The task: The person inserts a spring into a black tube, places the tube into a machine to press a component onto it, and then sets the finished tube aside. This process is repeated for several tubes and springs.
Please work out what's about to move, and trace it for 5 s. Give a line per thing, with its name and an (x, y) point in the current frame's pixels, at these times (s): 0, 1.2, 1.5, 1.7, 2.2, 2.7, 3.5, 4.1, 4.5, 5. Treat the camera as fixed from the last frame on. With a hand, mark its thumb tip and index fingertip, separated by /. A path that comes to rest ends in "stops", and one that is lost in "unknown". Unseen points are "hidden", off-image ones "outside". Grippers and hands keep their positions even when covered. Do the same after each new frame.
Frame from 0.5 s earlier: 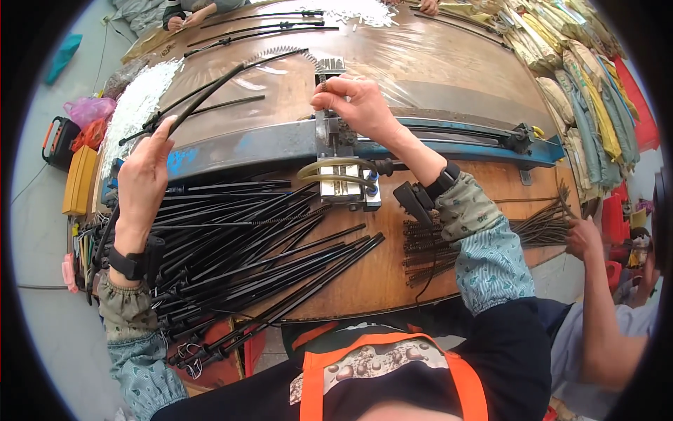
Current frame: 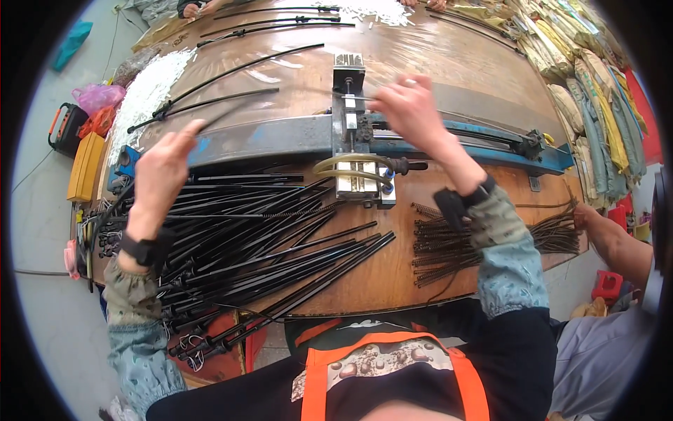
black tube with end fitting: (163, 153) (225, 129) (249, 126) (251, 126) (214, 100) (214, 100) (214, 100) (214, 100) hidden hidden
black tube with end fitting: hidden hidden hidden hidden (198, 205) (119, 188) (159, 137) (200, 139) (231, 125) (241, 126)
long coil spring: (282, 215) (282, 215) (282, 215) (282, 215) (312, 213) (351, 211) (300, 58) (386, 109) hidden hidden
left hand: (188, 141)/(199, 117) (301, 120)/(292, 122) (302, 121)/(292, 122) (307, 117)/(298, 117) (210, 195)/(208, 191) (141, 184)/(151, 162) (162, 142)/(163, 120) (256, 132)/(259, 122) (305, 120)/(295, 118) (300, 120)/(297, 121)
right hand: (372, 103)/(380, 103) (427, 148)/(422, 132) (413, 179)/(413, 166) (410, 178)/(411, 164) (353, 209)/(350, 199) (354, 232)/(354, 216) (311, 98)/(311, 97) (445, 119)/(446, 119) (456, 124)/(459, 126) (450, 129)/(444, 118)

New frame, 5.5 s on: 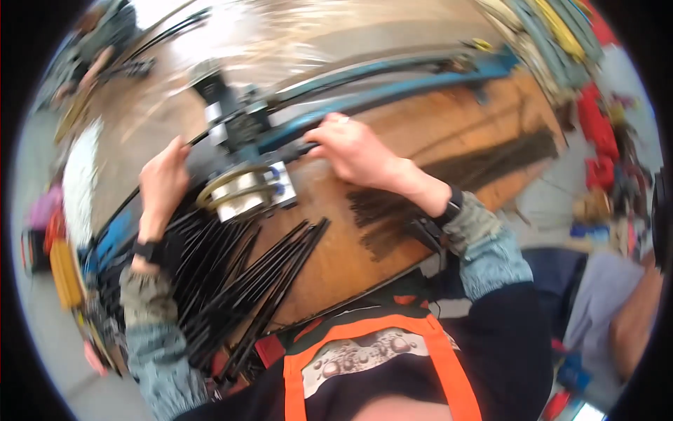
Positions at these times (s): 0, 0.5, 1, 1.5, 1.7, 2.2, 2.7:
black tube with end fitting: (158, 174) (130, 156) (143, 119) stops
black tube with end fitting: hidden hidden (238, 290) (266, 271) (275, 280) (289, 177) (301, 180)
long coil spring: hidden hidden (427, 159) (439, 161) (447, 153) (484, 134) (491, 129)
left hand: (188, 147)/(185, 149) (145, 150)/(143, 139) (256, 258)/(251, 263) (298, 254)/(291, 253) (305, 262)/(305, 249) (325, 181)/(342, 161) (377, 184)/(380, 166)
right hand: (319, 152)/(313, 140) (416, 156)/(411, 151) (373, 192)/(371, 184) (357, 211)/(346, 200) (357, 220)/(344, 207) (398, 174)/(392, 140) (421, 176)/(428, 142)

